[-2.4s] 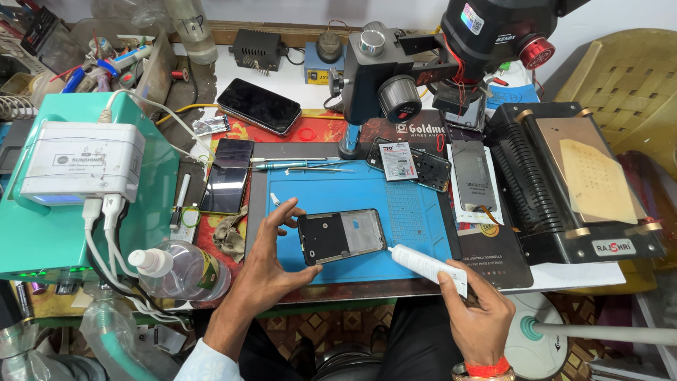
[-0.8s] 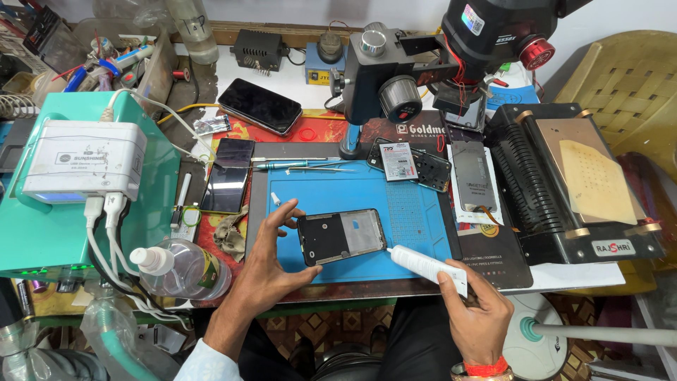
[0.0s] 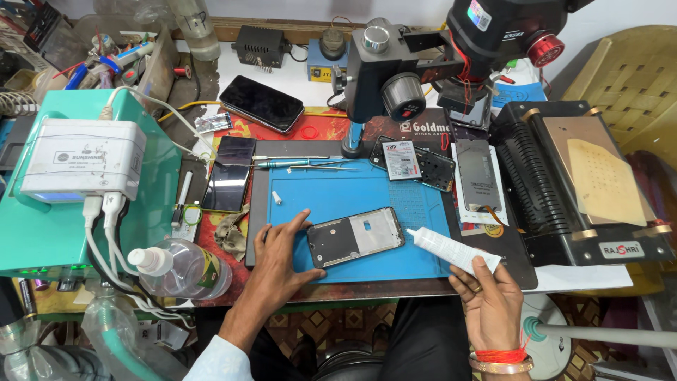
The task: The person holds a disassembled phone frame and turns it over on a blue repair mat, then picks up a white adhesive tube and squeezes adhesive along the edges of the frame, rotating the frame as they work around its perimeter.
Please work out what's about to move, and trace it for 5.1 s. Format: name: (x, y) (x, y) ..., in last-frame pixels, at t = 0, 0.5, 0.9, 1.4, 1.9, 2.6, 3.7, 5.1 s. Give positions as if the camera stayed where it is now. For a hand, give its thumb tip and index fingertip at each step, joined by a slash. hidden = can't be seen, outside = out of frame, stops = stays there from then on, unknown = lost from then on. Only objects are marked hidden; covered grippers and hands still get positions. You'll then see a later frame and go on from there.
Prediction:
white adhesive tube: (455, 251) (416, 257) (373, 255) (366, 251) (365, 251) (366, 253) (367, 256) (365, 241)
right hand: (481, 260)/(471, 254) (444, 261)/(435, 253) (391, 254)/(389, 242) (383, 249)/(381, 237) (381, 249)/(380, 237) (382, 251)/(381, 239) (383, 253)/(382, 243) (378, 235)/(376, 225)

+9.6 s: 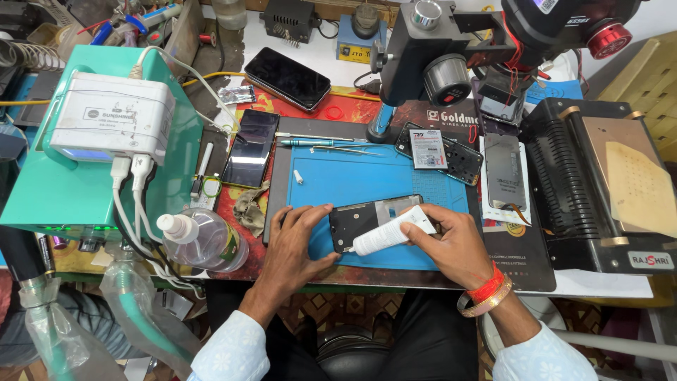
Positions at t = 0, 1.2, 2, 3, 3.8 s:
white adhesive tube: (392, 232) (397, 230) (402, 228) (406, 227) (410, 227)
right hand: (405, 228)/(403, 219) (410, 227)/(408, 216) (416, 224)/(413, 213) (421, 224)/(417, 212) (424, 223)/(421, 212)

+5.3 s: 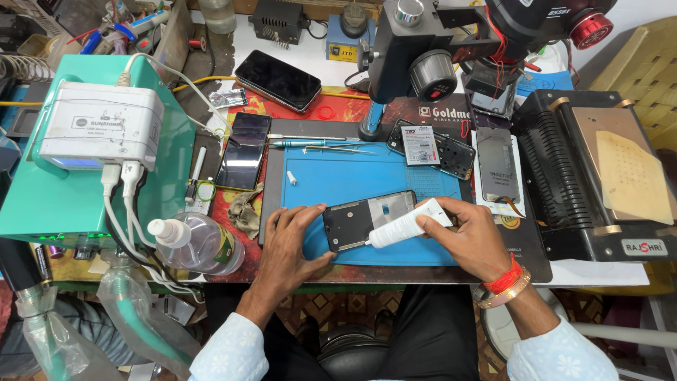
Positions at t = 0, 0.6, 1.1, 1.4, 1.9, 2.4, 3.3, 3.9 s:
white adhesive tube: (408, 225) (417, 222) (415, 223) (419, 222) (422, 220) (426, 219) (414, 223) (427, 221)
right hand: (422, 221)/(420, 210) (431, 218)/(428, 207) (429, 219)/(427, 208) (432, 218)/(430, 207) (435, 215)/(432, 205) (439, 214)/(435, 204) (425, 218)/(422, 207) (438, 215)/(433, 206)

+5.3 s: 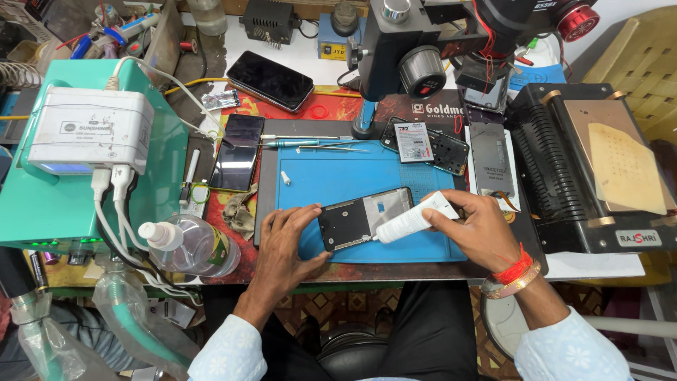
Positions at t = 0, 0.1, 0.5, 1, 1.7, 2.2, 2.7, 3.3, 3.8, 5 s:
white adhesive tube: (416, 219) (414, 219) (417, 219) (426, 218) (428, 217) (433, 216) (433, 216) (444, 214) stops
right hand: (426, 214)/(422, 204) (425, 215)/(420, 205) (429, 214)/(424, 204) (440, 213)/(436, 206) (441, 211)/(437, 203) (446, 211)/(443, 202) (448, 211)/(444, 203) (459, 211)/(457, 201) (458, 211)/(456, 202) (454, 212)/(451, 202)

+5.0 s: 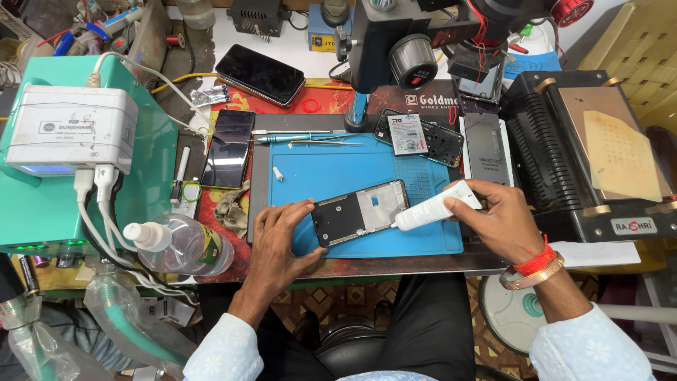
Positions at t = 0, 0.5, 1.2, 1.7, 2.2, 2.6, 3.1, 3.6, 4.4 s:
white adhesive tube: (436, 207) (448, 205) (444, 205) (452, 204) (446, 205) (459, 201) (451, 203) (454, 203) (457, 202)
right hand: (450, 203)/(447, 193) (463, 201)/(461, 190) (460, 201)/(456, 192) (466, 199)/(464, 188) (461, 201)/(460, 191) (474, 197)/(471, 186) (465, 199)/(464, 189) (469, 199)/(467, 187) (471, 199)/(471, 186)

